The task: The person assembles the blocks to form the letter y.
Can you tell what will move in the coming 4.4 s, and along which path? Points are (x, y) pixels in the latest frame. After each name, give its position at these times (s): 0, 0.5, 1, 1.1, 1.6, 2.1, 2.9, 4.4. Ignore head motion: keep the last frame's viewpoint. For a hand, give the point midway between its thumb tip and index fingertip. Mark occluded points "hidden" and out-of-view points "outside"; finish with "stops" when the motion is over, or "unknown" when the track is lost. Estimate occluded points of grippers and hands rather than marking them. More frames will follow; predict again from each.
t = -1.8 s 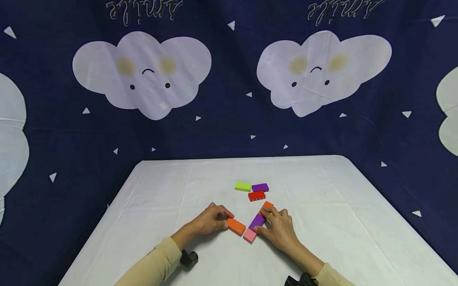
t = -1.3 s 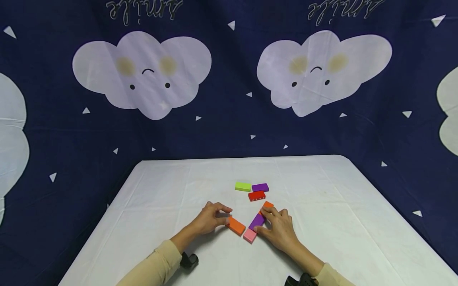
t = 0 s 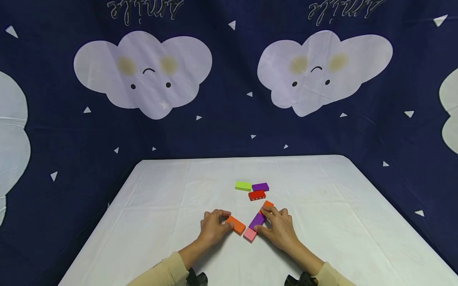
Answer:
left hand: (232, 221) (234, 221) (235, 222) (235, 222) (236, 220) (236, 220) (236, 220) (236, 199)

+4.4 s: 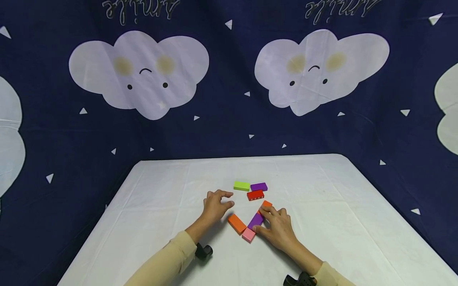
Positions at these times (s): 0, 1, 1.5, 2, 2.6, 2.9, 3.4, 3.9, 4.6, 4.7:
lime green block: (242, 186) (242, 186) (243, 186) (243, 187) (239, 186) (234, 188) (222, 197) (222, 209) stops
left hand: (234, 199) (238, 185) (239, 184) (239, 186) (235, 186) (230, 188) (218, 196) (218, 206) stops

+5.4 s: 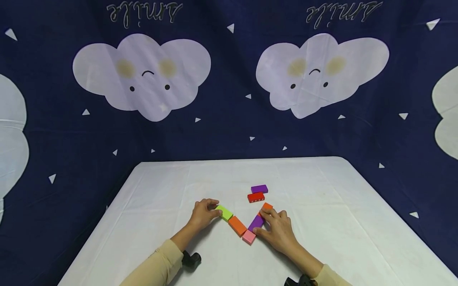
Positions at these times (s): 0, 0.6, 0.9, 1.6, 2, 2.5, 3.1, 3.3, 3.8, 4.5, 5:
left hand: (221, 208) (221, 210) (222, 209) (225, 207) (226, 207) (226, 206) (226, 204) (227, 201) (241, 195) (252, 195) (252, 197)

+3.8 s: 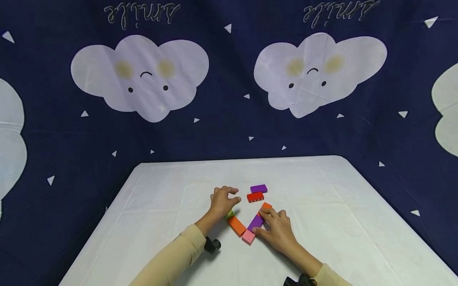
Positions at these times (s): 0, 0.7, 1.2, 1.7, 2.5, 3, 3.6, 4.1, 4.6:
red block: (255, 197) (255, 197) (256, 196) (256, 197) (248, 189) (234, 195) (234, 221) (233, 242) (233, 250)
left hand: (240, 195) (251, 195) (251, 197) (251, 198) (244, 190) (230, 199) (229, 226) (230, 248) (231, 255)

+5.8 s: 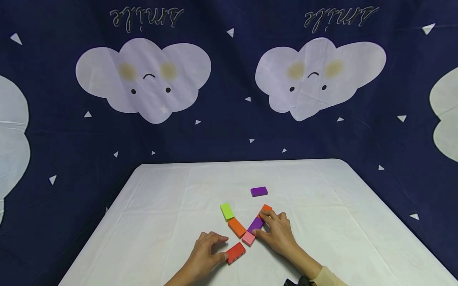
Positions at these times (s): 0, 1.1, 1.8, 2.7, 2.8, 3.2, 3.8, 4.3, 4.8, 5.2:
left hand: (229, 249) (236, 253) (239, 253) (241, 253) (241, 253) (241, 253) (241, 253) (241, 253) (237, 245) (236, 223)

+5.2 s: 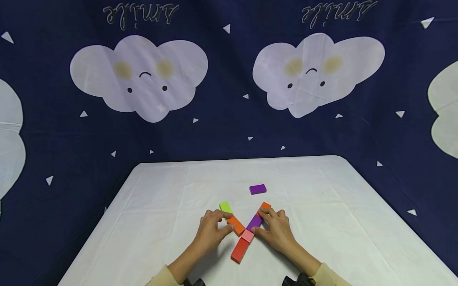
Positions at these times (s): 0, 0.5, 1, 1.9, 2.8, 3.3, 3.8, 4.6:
purple block: (258, 189) (258, 189) (258, 189) (259, 189) (258, 189) (251, 182) (236, 190) (221, 234)
left hand: (234, 222) (249, 198) (254, 188) (256, 186) (255, 190) (246, 183) (231, 193) (217, 241)

